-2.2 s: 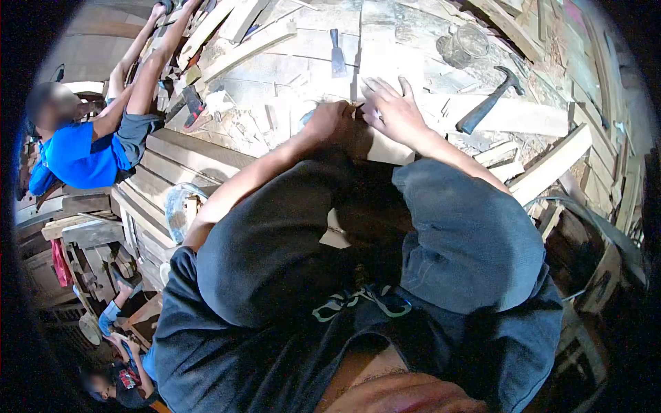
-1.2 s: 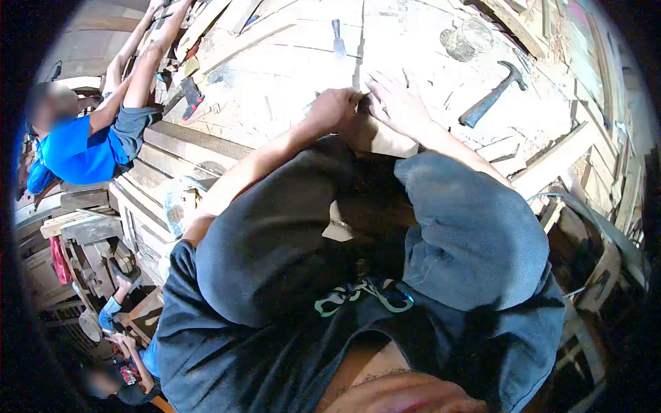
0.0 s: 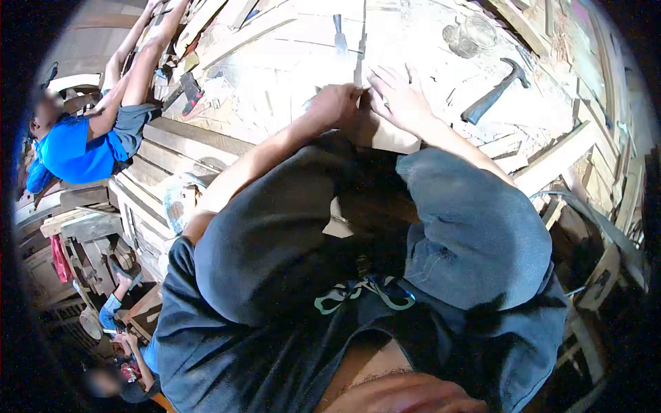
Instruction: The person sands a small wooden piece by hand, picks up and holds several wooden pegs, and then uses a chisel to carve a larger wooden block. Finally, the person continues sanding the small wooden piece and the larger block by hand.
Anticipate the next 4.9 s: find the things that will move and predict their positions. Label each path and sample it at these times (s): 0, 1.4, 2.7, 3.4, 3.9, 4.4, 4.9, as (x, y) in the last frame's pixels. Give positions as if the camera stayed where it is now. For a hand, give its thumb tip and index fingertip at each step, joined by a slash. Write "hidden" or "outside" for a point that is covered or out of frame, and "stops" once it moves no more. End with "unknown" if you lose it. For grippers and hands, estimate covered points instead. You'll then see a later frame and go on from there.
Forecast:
small thin wooden peg: (362, 91) (361, 90) (362, 93) (358, 95) (357, 93) (345, 87) (350, 68)
left hand: (359, 96)/(354, 96) (358, 94)/(351, 95) (359, 96)/(352, 99) (356, 99)/(353, 97) (352, 100)/(350, 96) (343, 88)/(340, 90) (343, 76)/(340, 75)
right hand: (375, 100)/(373, 78) (373, 103)/(373, 78) (375, 100)/(373, 78) (374, 102)/(372, 76) (374, 102)/(373, 77) (372, 102)/(372, 75) (383, 74)/(380, 59)

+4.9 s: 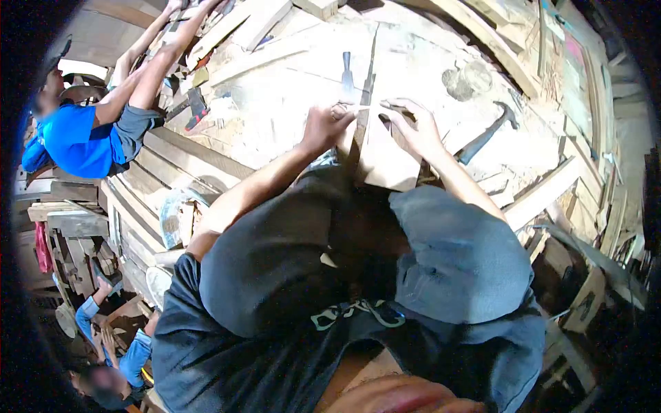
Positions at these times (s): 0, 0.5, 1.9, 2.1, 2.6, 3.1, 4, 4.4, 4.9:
small thin wooden peg: (360, 107) (379, 96) (366, 118) (365, 119) (364, 124) (364, 129) stops
left hand: (354, 115)/(350, 113) (370, 106)/(372, 93) (363, 119)/(360, 117) (360, 123)/(360, 122) (359, 123)/(356, 123) (360, 127)/(359, 125) (358, 134)/(356, 131) (358, 133)/(354, 131) (364, 129)/(358, 129)
right hand: (390, 117)/(388, 102) (390, 107)/(387, 100) (378, 139)/(385, 112) stops

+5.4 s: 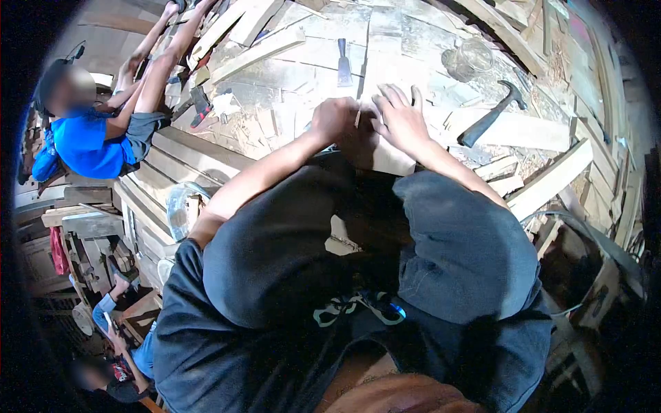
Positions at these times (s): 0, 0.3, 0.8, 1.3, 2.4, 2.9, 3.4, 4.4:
small thin wooden peg: (357, 117) (355, 109) (354, 79) (365, 92) (357, 105) (357, 109) (359, 114) (358, 118)
left hand: (356, 116)/(355, 109) (351, 112)/(347, 111) (353, 86)/(349, 80) (357, 96)/(359, 89) (357, 106)/(355, 104) (355, 109)/(355, 109) (355, 116)/(353, 116) (352, 116)/(352, 114)
right hand: (376, 122)/(378, 98) (374, 121)/(378, 97) (370, 85)/(367, 75) (379, 93)/(378, 89) (374, 123)/(369, 112) (377, 137)/(368, 119) (383, 133)/(372, 119) (385, 135)/(372, 120)

